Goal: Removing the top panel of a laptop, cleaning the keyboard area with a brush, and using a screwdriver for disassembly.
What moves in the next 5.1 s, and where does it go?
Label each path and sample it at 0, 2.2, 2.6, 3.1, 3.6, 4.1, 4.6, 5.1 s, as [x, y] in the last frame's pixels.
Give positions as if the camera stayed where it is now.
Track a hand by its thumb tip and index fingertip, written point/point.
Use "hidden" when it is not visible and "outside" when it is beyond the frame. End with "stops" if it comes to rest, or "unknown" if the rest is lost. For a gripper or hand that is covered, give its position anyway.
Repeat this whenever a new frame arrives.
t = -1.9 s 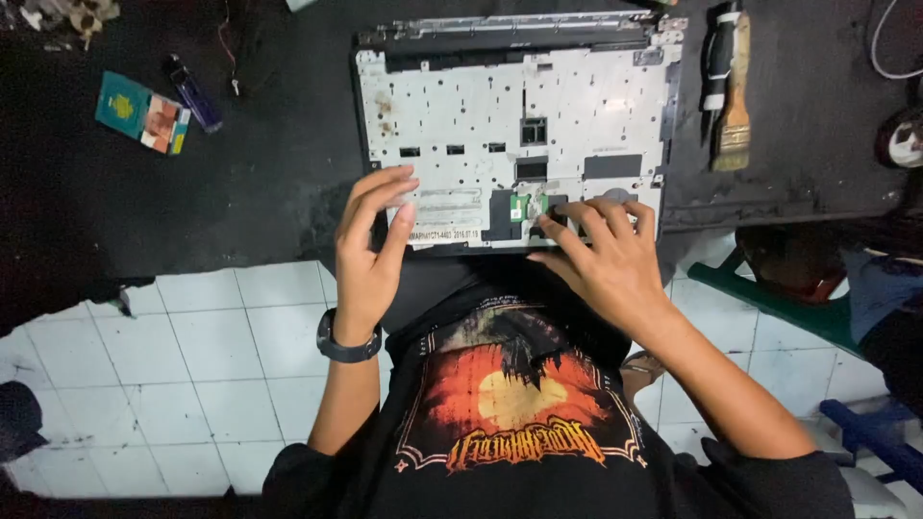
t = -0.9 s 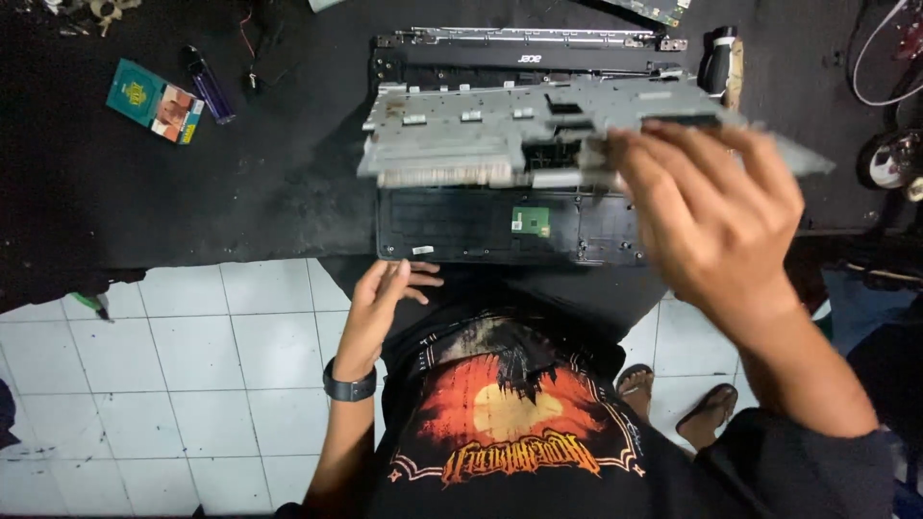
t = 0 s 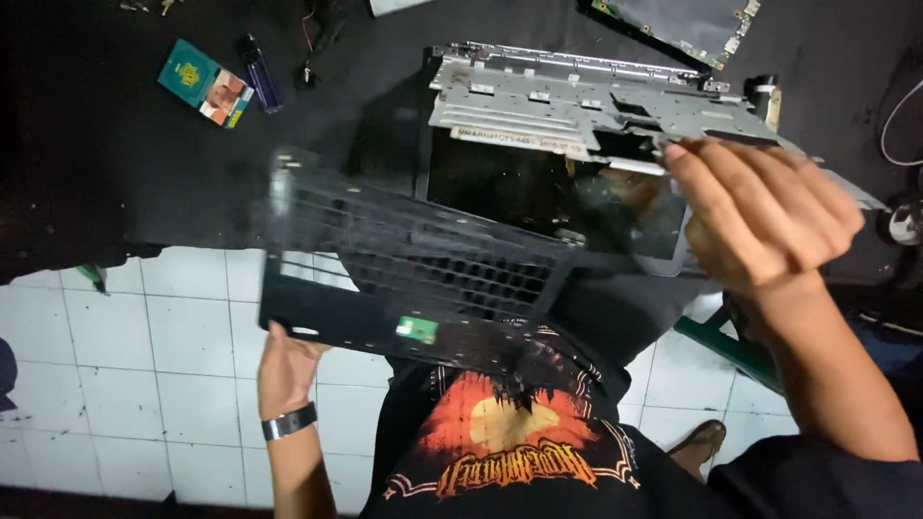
silver perforated metal keyboard plate: [620, 121] [667, 132] [618, 140] [579, 174] [590, 171] [579, 176] [570, 164] [563, 153]
black laptop top panel with key grid: [418, 274] [282, 311] [285, 304] [419, 239] [526, 147] [564, 189] [544, 182] [514, 147]
left hand: [273, 327]/[307, 353] [217, 304]/[238, 281] [219, 309]/[243, 280] [223, 277]/[236, 244] [355, 260]/[367, 234] [367, 255]/[381, 226] [366, 261]/[374, 232] [364, 256]/[373, 235]
right hand: [687, 156]/[675, 157] [795, 239]/[841, 199] [679, 197]/[663, 186] [595, 268]/[593, 270] [579, 241]/[574, 259] [568, 256]/[558, 246] [566, 253]/[554, 235] [642, 232]/[652, 227]

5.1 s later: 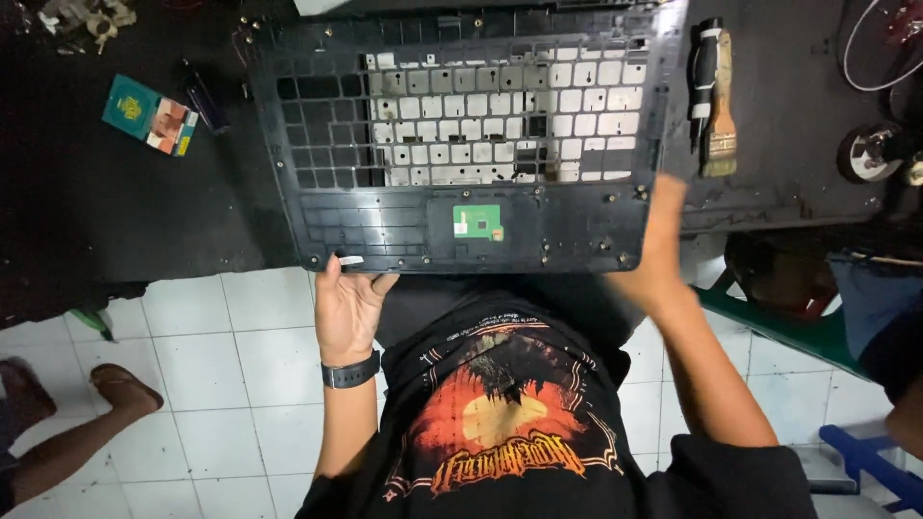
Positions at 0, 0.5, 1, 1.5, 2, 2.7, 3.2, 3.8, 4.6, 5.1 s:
black laptop top panel with key grid: [469, 141] [522, 144] [520, 152] [518, 143] [518, 145] [515, 150] [516, 150] [513, 155] [520, 147] [521, 148]
wooden-handled paintbrush: [723, 108] [723, 108] [725, 104] [684, 115] [495, 110] [478, 63] [675, 142] [650, 248] [406, 260] [372, 54]
left hand: [338, 271]/[343, 249] [412, 245]/[404, 254] [423, 234]/[396, 202] [421, 229]/[400, 206] [434, 244]/[405, 212] [434, 240]/[397, 207] [438, 242]/[395, 205] [440, 244]/[398, 209] [330, 246]/[378, 208] [403, 233]/[395, 210]
right hand: [599, 207]/[606, 199] [713, 105]/[743, 101] [719, 118]/[736, 100] [672, 123]/[677, 109] [476, 129]/[471, 135] [469, 67]/[469, 65] [670, 159]/[658, 151] [629, 273]/[638, 257] [419, 248]/[415, 245] [386, 77]/[371, 54]

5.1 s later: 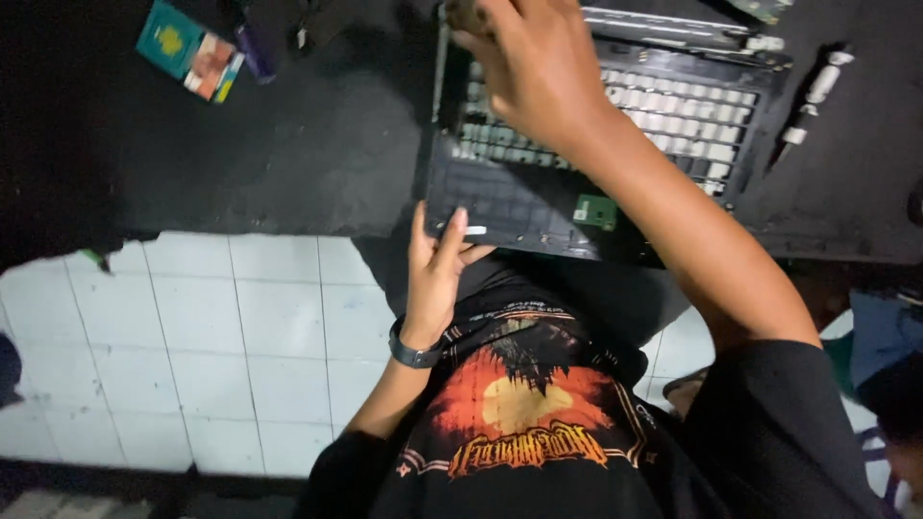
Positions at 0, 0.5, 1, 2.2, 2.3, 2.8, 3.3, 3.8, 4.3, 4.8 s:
wooden-handled paintbrush: [469, 17] [743, 94] [605, 264] [433, 184] [437, 137] [663, 83] [753, 234] [718, 243] [592, 110] [569, 160]
left hand: [460, 218]/[452, 191] [460, 216]/[418, 197] [447, 222]/[435, 203] [459, 216]/[448, 185] [459, 218]/[427, 186] [458, 218]/[411, 197] [448, 220]/[441, 200] [450, 217]/[441, 198] [451, 211]/[408, 191] [415, 212]/[415, 191]
right hand: [477, 46]/[473, 19] [743, 99]/[739, 90] [618, 255]/[609, 248] [435, 193]/[437, 184] [431, 159]/[440, 148] [673, 90]/[666, 85] [739, 232]/[740, 227] [704, 236]/[704, 245] [590, 108]/[585, 117] unknown

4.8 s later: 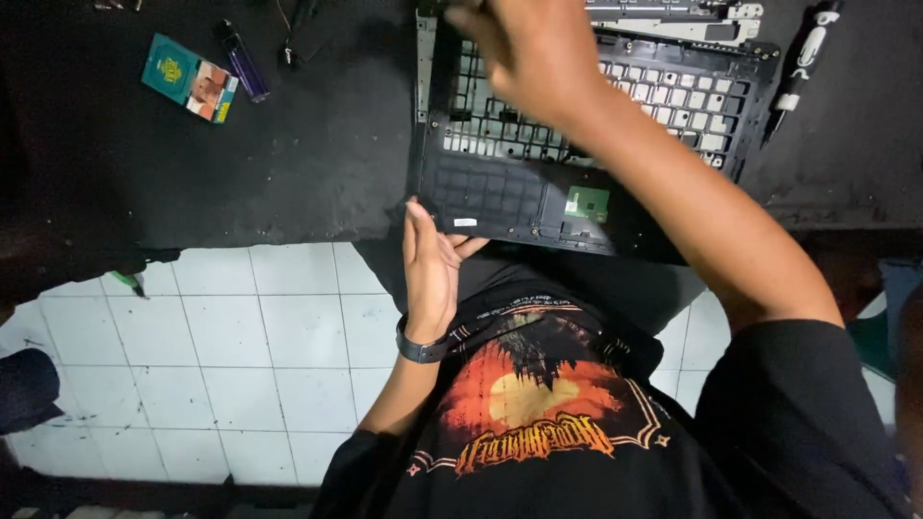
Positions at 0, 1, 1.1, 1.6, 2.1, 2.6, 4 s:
wooden-handled paintbrush: [554, 146] [523, 234] [510, 164] [424, 180] [573, 13] [847, 93] [533, 28]
left hand: [412, 211]/[414, 193] [406, 209]/[419, 184] [409, 215]/[420, 194] [376, 228]/[427, 235] [441, 209]/[416, 197] [445, 205]/[438, 189] [438, 208]/[418, 194]

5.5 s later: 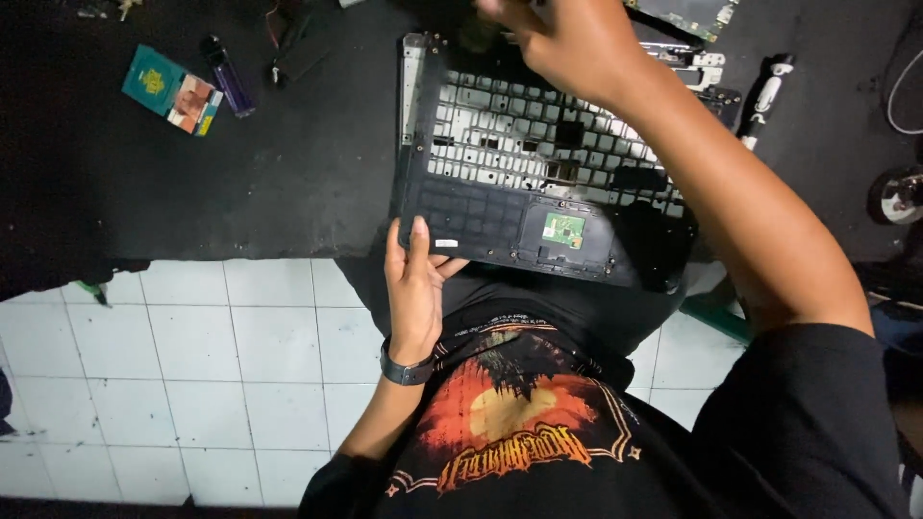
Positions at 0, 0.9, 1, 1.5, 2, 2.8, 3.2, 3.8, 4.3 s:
wooden-handled paintbrush: [493, 14] [799, 174] [784, 222] [531, 280] [715, 212] [863, 171] [810, 151] stops
left hand: [417, 229]/[395, 216] [420, 224]/[417, 204] [414, 226]/[414, 216] [401, 225]/[402, 213] [405, 226]/[397, 211] [432, 247]/[406, 218] [404, 253]/[395, 216] [646, 415]/[724, 413] [653, 383]/[712, 352]
right hand: [505, 11]/[490, 1] [774, 169]/[789, 170] [757, 212]/[767, 224] [519, 279]/[518, 280] [694, 204]/[702, 205] [836, 172]/[846, 179] [829, 158]/[873, 136] [673, 279]/[704, 283] [725, 282]/[745, 292]

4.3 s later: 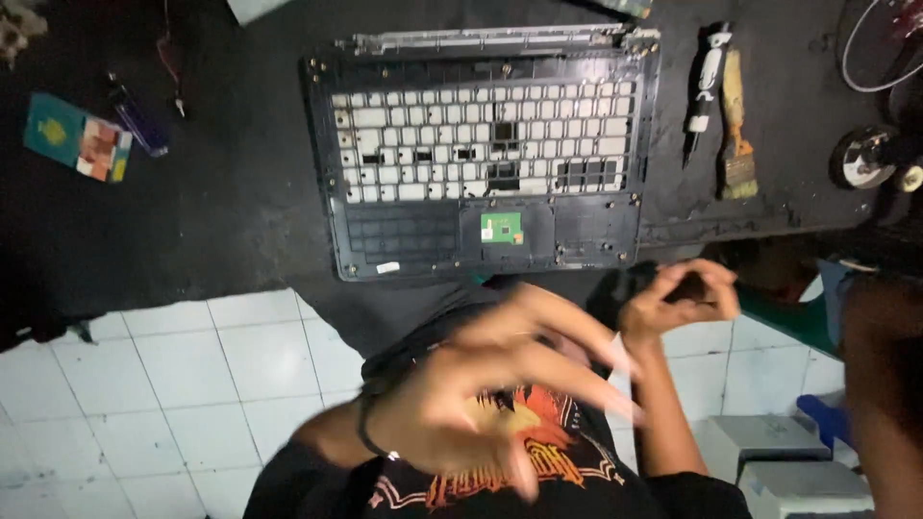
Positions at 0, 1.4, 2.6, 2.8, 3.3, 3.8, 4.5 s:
black and white screwdriver: [705, 92] [748, 35] [743, 25] [734, 32] [747, 45] [722, 33] [661, 33]
left hand: [527, 480]/[618, 408] [311, 317]/[276, 312] [252, 300]/[263, 310] [248, 293]/[257, 308] [564, 225]/[592, 154] stops
right hand: [682, 275]/[701, 285] [723, 38]/[840, 8] [683, 27]/[844, 1] [665, 41]/[819, 12] [699, 41]/[844, 35] [672, 34]/[815, 9] [602, 27]/[750, 20]

